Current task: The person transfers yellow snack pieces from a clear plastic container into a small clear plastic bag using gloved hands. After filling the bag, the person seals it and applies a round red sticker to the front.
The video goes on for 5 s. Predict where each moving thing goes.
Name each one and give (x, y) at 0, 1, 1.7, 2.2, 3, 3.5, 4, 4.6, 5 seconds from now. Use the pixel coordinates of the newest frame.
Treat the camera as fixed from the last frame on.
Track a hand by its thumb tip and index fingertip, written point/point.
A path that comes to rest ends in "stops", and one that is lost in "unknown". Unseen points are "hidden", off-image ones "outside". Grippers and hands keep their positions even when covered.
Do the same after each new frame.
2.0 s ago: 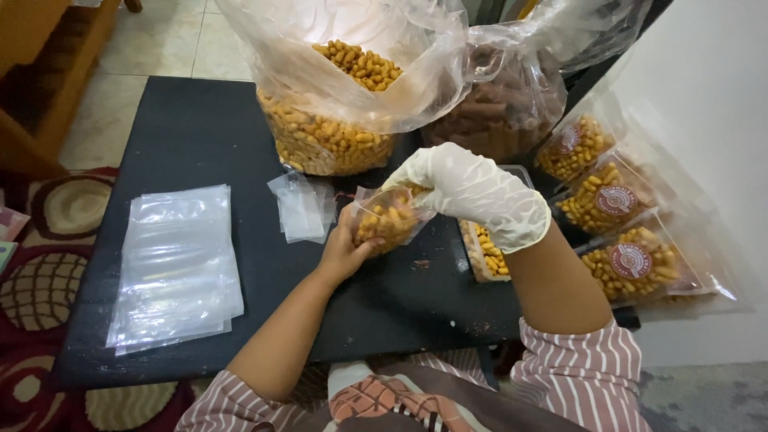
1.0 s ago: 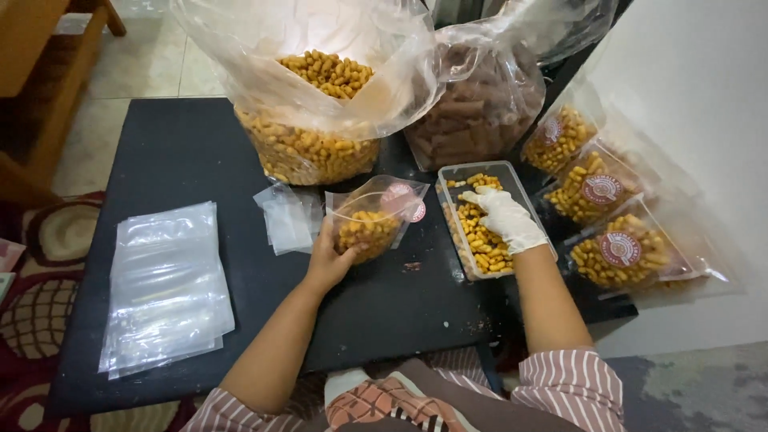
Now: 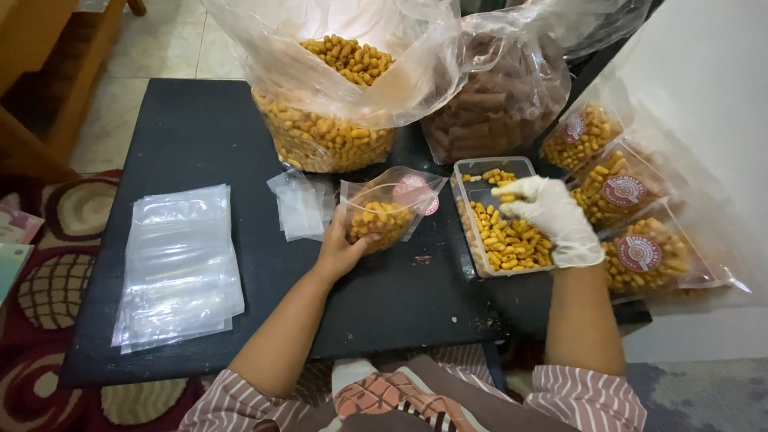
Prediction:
handful of yellow snack pieces: (509, 198) (397, 175) hidden hidden hidden hidden hidden hidden hidden
handful of yellow snack pieces: hidden hidden hidden hidden (511, 205) (424, 173) (397, 191) hidden hidden
right hand: (498, 213)/(491, 195) (396, 184)/(387, 161) (454, 155)/(445, 141) (511, 192)/(502, 174) (508, 215)/(504, 204) (412, 186)/(399, 171) (388, 205)/(371, 183) (521, 223)/(513, 206) (482, 241)/(482, 218)

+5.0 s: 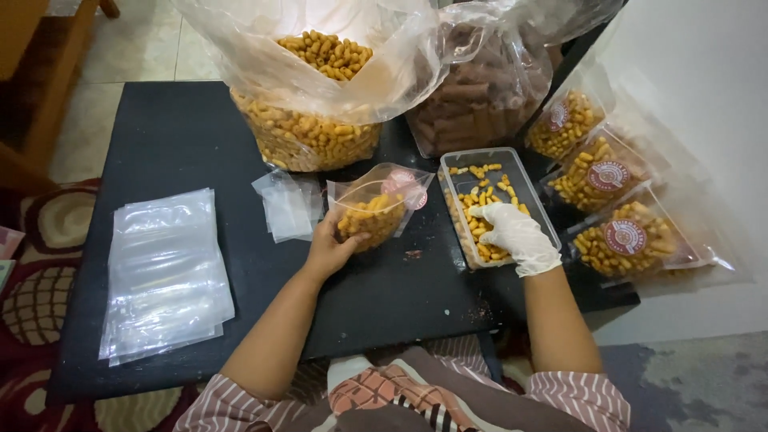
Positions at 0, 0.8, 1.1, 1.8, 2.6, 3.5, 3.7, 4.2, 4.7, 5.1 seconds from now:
clear zip pouch of yellow snacks: (372, 212) (374, 213) (373, 215) (373, 216) (363, 222) (363, 183) (359, 176) (370, 185) (373, 226) (364, 228)
handful of yellow snack pieces: hidden (495, 211) (430, 172) (383, 187) hidden hidden hidden hidden hidden hidden
left hand: (372, 236)/(356, 208) (372, 236)/(356, 210) (372, 238)/(355, 212) (372, 240)/(358, 212) (371, 226)/(356, 209) (368, 232)/(356, 211) (367, 227)/(353, 205) (371, 241)/(370, 238) (384, 281)/(357, 186) (376, 251)/(369, 222)
right hand: (471, 233)/(470, 209) (478, 222)/(478, 201) (426, 193)/(413, 165) (379, 195)/(366, 174) (367, 218)/(359, 197) (385, 167)/(387, 156) (375, 155)/(375, 147) (405, 154)/(396, 155) (376, 211)/(370, 208) (382, 218)/(362, 191)

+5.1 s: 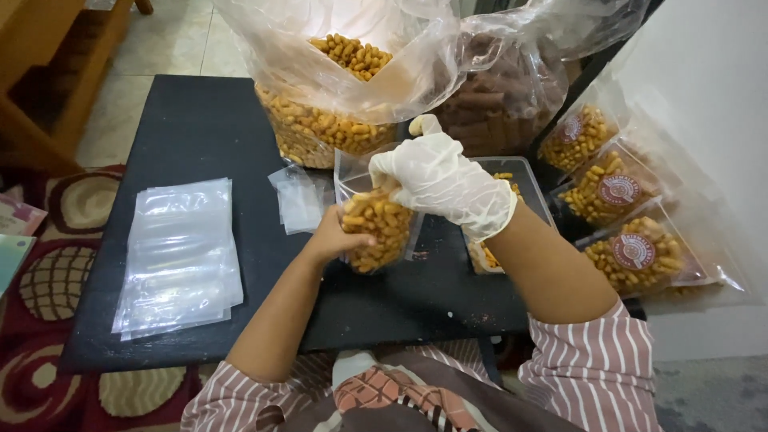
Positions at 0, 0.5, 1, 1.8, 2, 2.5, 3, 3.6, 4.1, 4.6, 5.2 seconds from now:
clear zip pouch of yellow snacks: (377, 220) (384, 229) (377, 220) (386, 224) (381, 222) (374, 189) stops
round red sticker: hidden hidden hidden hidden hidden (433, 198) (425, 199) (410, 196) (415, 198) (422, 205) (439, 203)
small clear plastic sleeve: hidden hidden hidden hidden hidden hidden hidden hidden (289, 186) (272, 191) (289, 198)
left hand: (386, 244)/(381, 216) (390, 246)/(387, 218) (385, 233)/(380, 207) (393, 245)/(388, 221) (388, 241)/(381, 223) (376, 200)/(364, 187) (380, 210)/(361, 172) (370, 222)/(334, 164) (284, 188)/(263, 164) (272, 177)/(269, 167) (286, 198)/(269, 180)
right hand: (395, 210)/(377, 183) (401, 224)/(389, 188) (477, 194)/(474, 181) (420, 195)/(413, 169) (449, 157)/(444, 130) (438, 170)/(435, 153) (433, 183)/(428, 169) (417, 195)/(416, 179) (417, 186)/(418, 179) (421, 196)/(419, 190) (453, 197)/(455, 190)

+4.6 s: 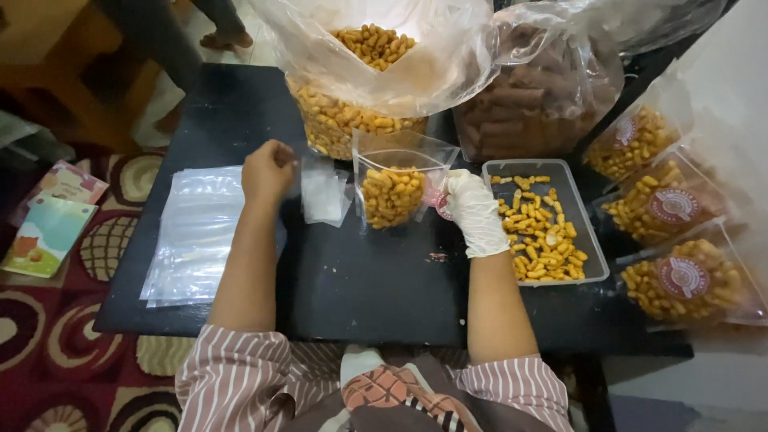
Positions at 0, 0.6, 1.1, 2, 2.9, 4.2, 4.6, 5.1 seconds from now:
round red sticker: (443, 204) (454, 203) (426, 225) (406, 261) (423, 247) (399, 274) (396, 273) (397, 262)
small clear plastic sleeve: (292, 180) (301, 187) (399, 262) (391, 272) (390, 267) (388, 284) (386, 285) (389, 280)
left hand: (293, 166)/(291, 156) (298, 188)/(282, 168) (398, 264)/(395, 255) (396, 270)/(394, 262) (394, 266)/(394, 255) (394, 271)/(397, 263) (395, 265)/(398, 260) (390, 252)/(393, 251)
right hand: (443, 194)/(441, 188) (469, 198)/(473, 191) (434, 232)/(444, 227) (413, 251)/(418, 232) (433, 250)/(444, 238) (414, 268)/(411, 261) (410, 274)/(409, 262) (403, 258)/(406, 243)

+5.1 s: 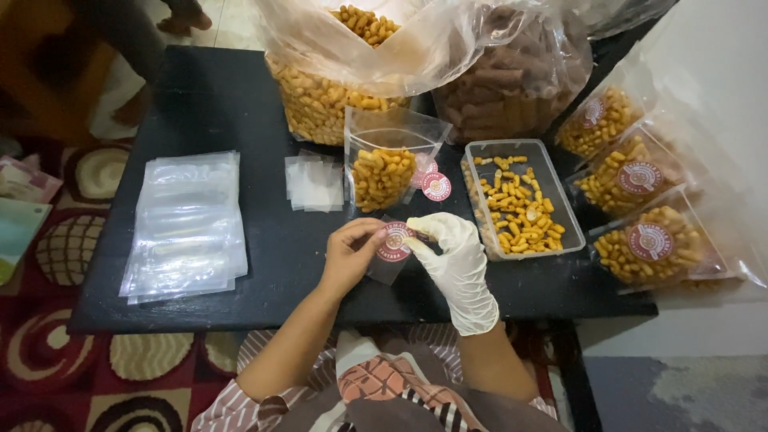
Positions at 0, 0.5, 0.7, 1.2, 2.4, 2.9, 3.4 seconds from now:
round red sticker: (395, 241) (393, 242) (392, 249) (391, 249) (393, 261) (387, 270) (388, 262)
small clear plastic sleeve: (388, 259) (389, 260) (388, 262) (387, 259) (391, 267) (386, 275) (388, 264)
left hand: (387, 232)/(389, 231) (389, 234)/(389, 230) (395, 237)/(396, 231) (389, 237)/(395, 237) (389, 243)/(395, 241) (390, 247)/(396, 246) (392, 237)/(399, 235)
right hand: (402, 236)/(405, 222) (401, 236)/(404, 224) (399, 239)/(401, 227) (402, 242)/(407, 234) (397, 254)/(395, 236) (392, 266)/(398, 207) (402, 248)/(409, 203)

